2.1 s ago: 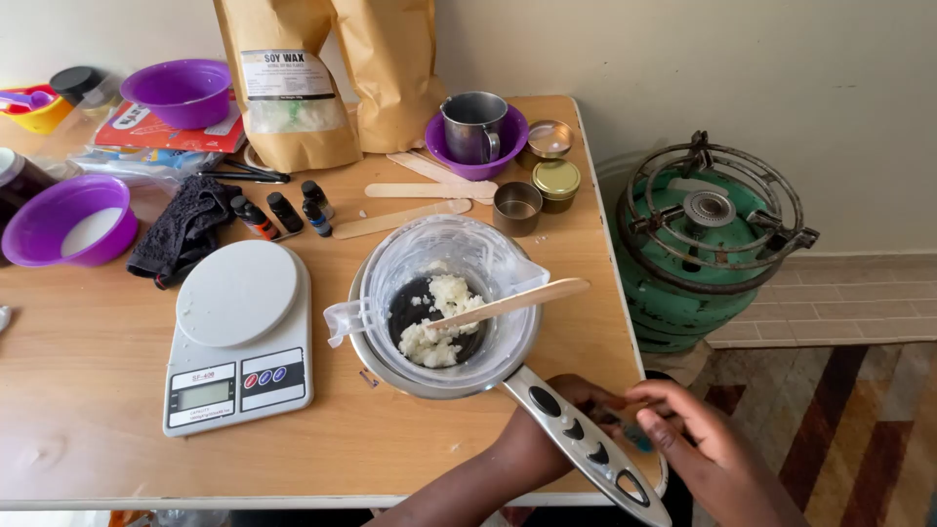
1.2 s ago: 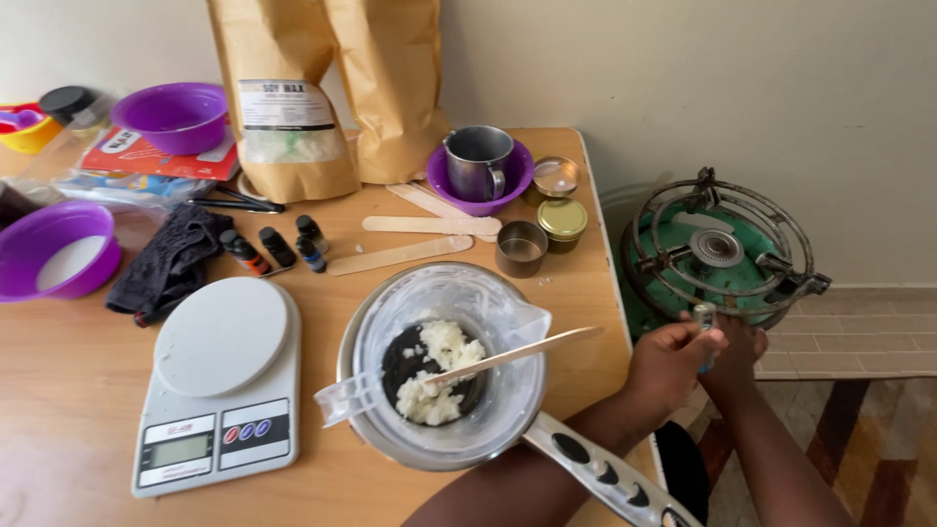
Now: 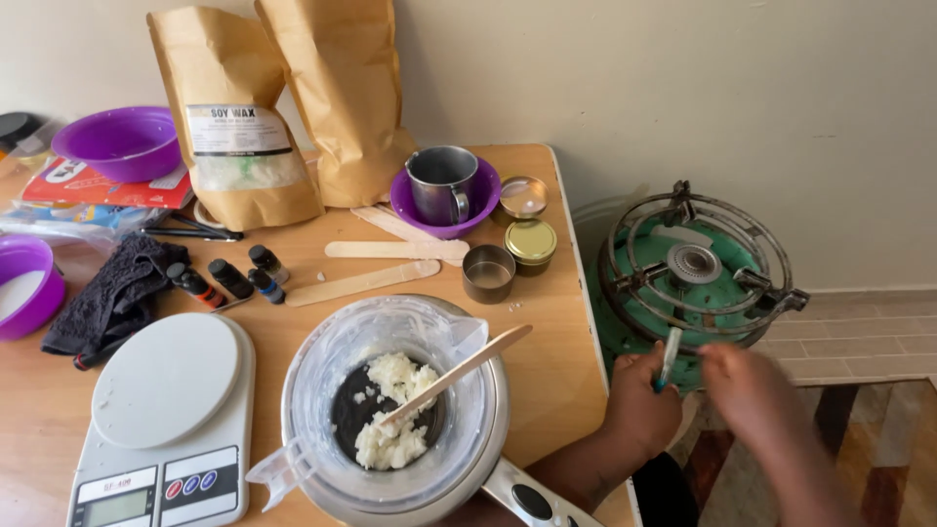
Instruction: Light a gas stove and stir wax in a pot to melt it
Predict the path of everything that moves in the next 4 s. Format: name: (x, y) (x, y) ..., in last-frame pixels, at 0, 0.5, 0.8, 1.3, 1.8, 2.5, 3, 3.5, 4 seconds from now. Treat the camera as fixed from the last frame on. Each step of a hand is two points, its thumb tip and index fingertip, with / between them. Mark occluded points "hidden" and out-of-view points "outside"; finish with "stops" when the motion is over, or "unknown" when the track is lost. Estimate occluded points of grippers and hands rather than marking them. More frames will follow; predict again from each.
clear lighter with blue top: (668, 360) (722, 248) (718, 296) (712, 384) (653, 352) (655, 354) (656, 354) (656, 357) (647, 361)
left hand: (669, 385)/(663, 342) (678, 378)/(659, 340) (681, 380)/(678, 358) (739, 399)/(733, 388) (670, 353)/(679, 367) (672, 355)/(683, 367) (673, 356)/(684, 368) (674, 358)/(683, 367) (669, 375)/(667, 367)
right hand: (713, 358)/(696, 351) (720, 256)/(731, 243) (715, 233)/(742, 262) (738, 387)/(702, 386) (671, 329)/(695, 335) (670, 316)/(684, 313) (672, 318)/(675, 331) (669, 314)/(687, 313) (667, 320)/(681, 357)

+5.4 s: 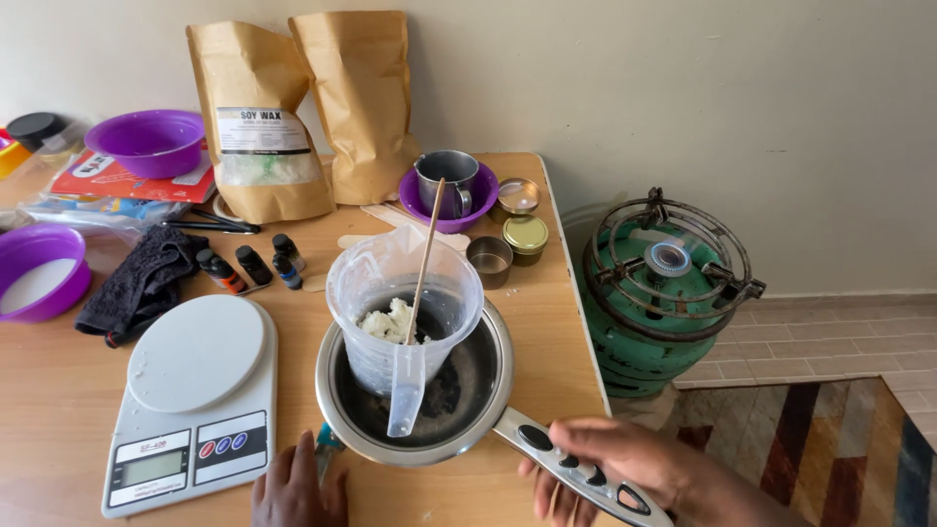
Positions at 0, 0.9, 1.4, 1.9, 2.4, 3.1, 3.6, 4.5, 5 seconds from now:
steel saucepan: (416, 384) (546, 353) (685, 260) (708, 231) (704, 227) (703, 226) (701, 223) stops
clear plastic jug of wax: (403, 310) (548, 294) (696, 207) (714, 186) (707, 182) stops
wooden stirring stick: (426, 259) (568, 231) (709, 147) (726, 139) (717, 141) (720, 142) (724, 139) (746, 149) (746, 149)
left hand: (345, 470)/(305, 430) (487, 474)/(489, 474) (724, 347)/(684, 341) (753, 281)/(766, 290) (742, 278)/(749, 291) (739, 275)/(753, 290) (738, 271)/(750, 288) (694, 240)/(671, 208) (683, 226)/(675, 203)
right hand: (558, 428)/(524, 469) (662, 484)/(634, 470) (745, 369)/(731, 360) (732, 312)/(740, 310) (725, 307)/(730, 304) (724, 301)/(734, 301) (728, 297)/(727, 311) (714, 221)/(721, 221) (735, 183)/(731, 202)

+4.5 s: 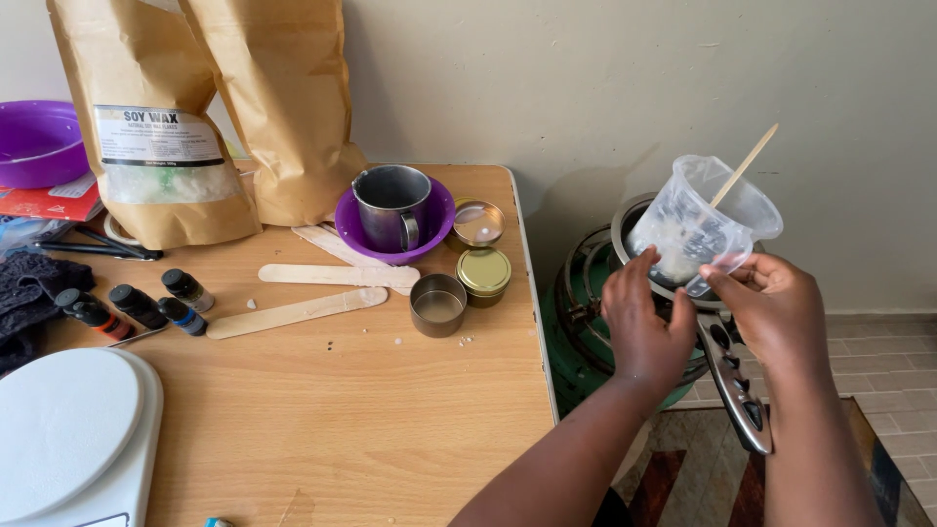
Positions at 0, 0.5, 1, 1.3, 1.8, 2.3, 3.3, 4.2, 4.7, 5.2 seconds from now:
clear plastic jug of wax: (700, 222) (696, 228) (717, 239) (709, 227) (702, 221) (702, 223) (706, 237) (706, 241) (706, 239) (699, 232)
wooden stirring stick: (742, 167) (742, 167) (742, 167) (742, 167) (742, 167) (732, 214) (761, 223) (735, 240) (720, 261) (730, 237)
left hand: (679, 293)/(653, 252) (667, 276)/(658, 245) (643, 270)/(648, 258) (646, 274)/(637, 241) (645, 250)/(631, 236) (640, 250)/(634, 253) (639, 243)/(636, 264) (640, 242)/(636, 264) (635, 239)/(632, 266) (632, 237)/(626, 265)
right hand: (704, 269)/(711, 269) (731, 229)/(725, 249) (808, 221)/(886, 213) (785, 216)/(832, 197) (777, 218)/(814, 204) (762, 191)/(785, 189) (795, 207)/(811, 216) (777, 241)/(773, 215) (767, 272)/(722, 246) (777, 260)/(736, 237)

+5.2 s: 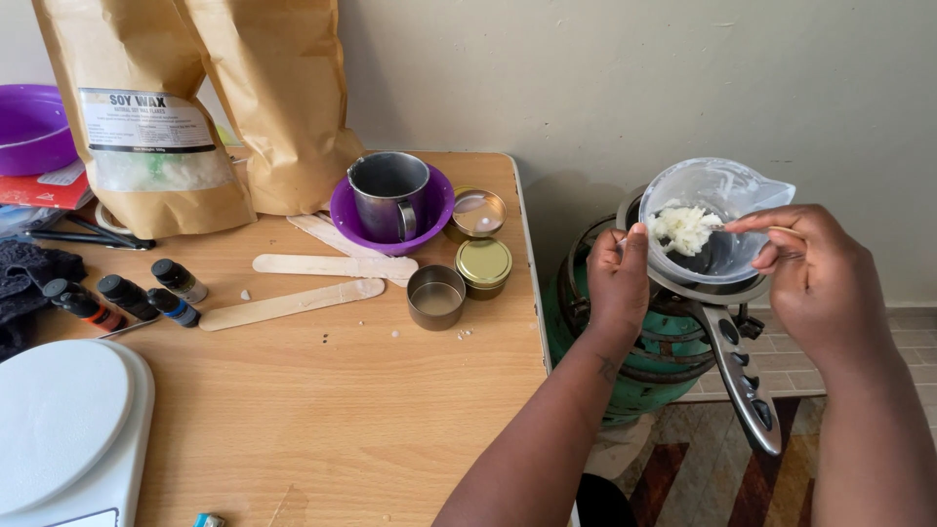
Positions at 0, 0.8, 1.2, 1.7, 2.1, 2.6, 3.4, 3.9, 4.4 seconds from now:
wooden stirring stick: (747, 228) (734, 230) (774, 227) (739, 256) (754, 240) (772, 219) (739, 221) (727, 247) hidden
right hand: (792, 253)/(749, 228) (776, 218)/(755, 219) (817, 215)/(802, 220) (775, 239)/(756, 249) (753, 245)/(739, 243) (815, 208)/(820, 209) (791, 210)/(772, 211) (790, 218)/(766, 205) (754, 264)/(710, 236)

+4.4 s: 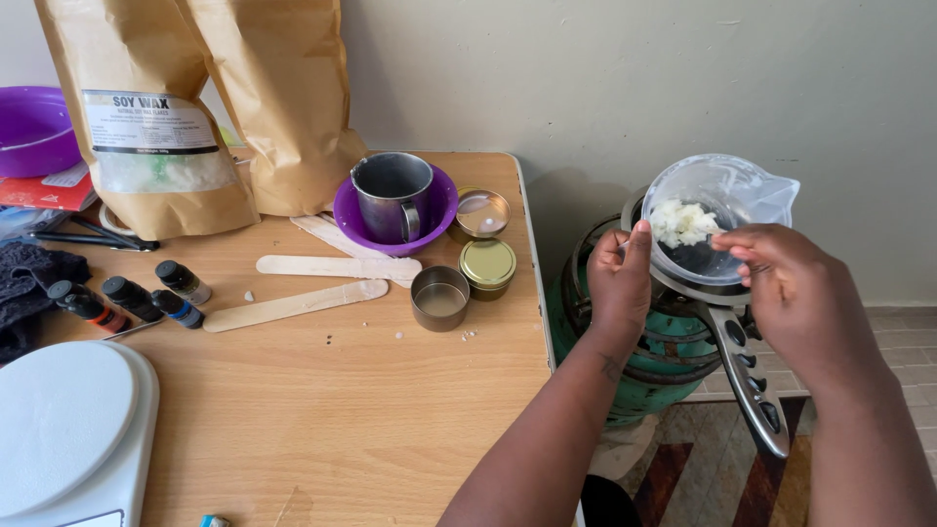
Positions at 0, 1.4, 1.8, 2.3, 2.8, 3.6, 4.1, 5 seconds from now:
wooden stirring stick: hidden (721, 233) (730, 239) (726, 261) (776, 236) (763, 215) (744, 224) (741, 220)
left hand: (642, 226)/(631, 261) (647, 227)/(637, 259) (646, 228)/(637, 261) (642, 227)/(633, 262) (648, 226)/(645, 244) (670, 231)/(654, 253) (665, 230)/(650, 255) (665, 231)/(643, 262)
right hand: (763, 265)/(718, 237) (784, 255)/(739, 240) (782, 222)/(753, 232) (780, 257)/(741, 253) (833, 225)/(802, 230) (769, 187)/(800, 194) (765, 187)/(749, 209) (780, 184)/(756, 206)

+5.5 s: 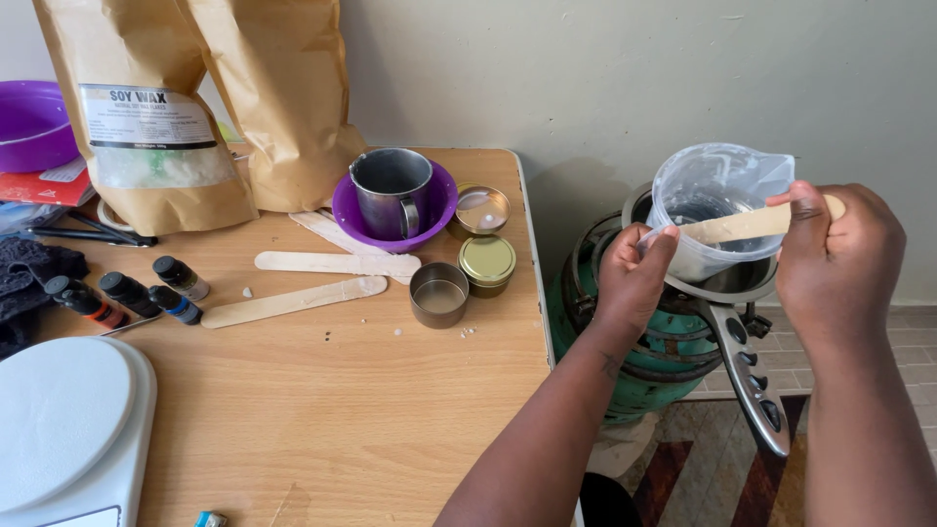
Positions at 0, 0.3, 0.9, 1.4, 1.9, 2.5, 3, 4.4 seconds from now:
wooden stirring stick: (753, 222) (742, 227) (738, 223) (765, 204) (747, 221) (748, 231) (776, 201) (740, 209)
right hand: (805, 181)/(770, 208) (777, 189)/(755, 208) (779, 190)/(760, 202) (840, 161)/(793, 182) (797, 176)/(751, 213) (766, 217)/(744, 222) (829, 173)/(813, 194) (767, 188)/(758, 201)

